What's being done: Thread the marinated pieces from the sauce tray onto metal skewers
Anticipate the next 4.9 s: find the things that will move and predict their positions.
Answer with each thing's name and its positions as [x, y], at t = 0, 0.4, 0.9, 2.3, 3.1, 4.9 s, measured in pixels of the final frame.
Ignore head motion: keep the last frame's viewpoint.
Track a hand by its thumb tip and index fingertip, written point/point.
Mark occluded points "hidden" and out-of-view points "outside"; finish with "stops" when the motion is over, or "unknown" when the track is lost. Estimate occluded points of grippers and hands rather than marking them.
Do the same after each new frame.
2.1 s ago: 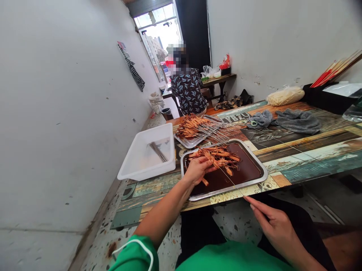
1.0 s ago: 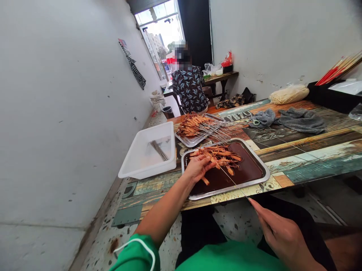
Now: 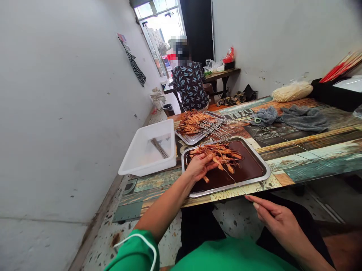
thin metal skewer: [231, 177] [229, 176] [230, 176] [227, 172] [224, 135] hidden
marinated squid piece: [218, 163] [218, 164] [218, 163] [219, 163] [205, 124] hidden
right hand: [255, 206]/[246, 196] [249, 205]/[241, 194] [251, 209]/[243, 194] [245, 198]/[238, 185] [240, 146]/[236, 144] unknown

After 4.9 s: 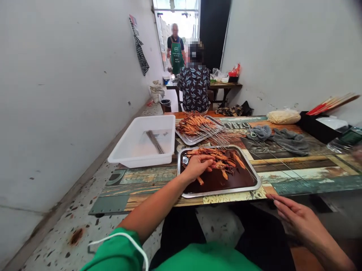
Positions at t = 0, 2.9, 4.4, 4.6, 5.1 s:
left hand: [216, 161]/[216, 160] [216, 163]/[218, 162] [219, 163]/[218, 161] [218, 163]/[218, 161] [210, 155]/[210, 153]

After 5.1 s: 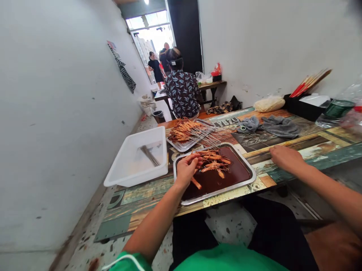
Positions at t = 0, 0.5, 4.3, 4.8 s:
left hand: [200, 157]/[201, 156] [205, 165]/[208, 162] [207, 159]/[207, 159] [204, 159]/[204, 160]
right hand: [270, 159]/[271, 155] [275, 156]/[279, 157] unknown

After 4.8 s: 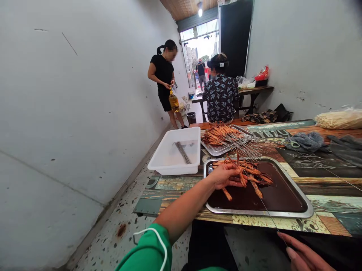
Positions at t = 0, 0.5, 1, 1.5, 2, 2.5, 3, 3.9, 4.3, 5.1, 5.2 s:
thin metal skewer: hidden [259, 198] [259, 201] [260, 206] [261, 207] [262, 207] [265, 204] [262, 205] [261, 206] [256, 203] [255, 201]

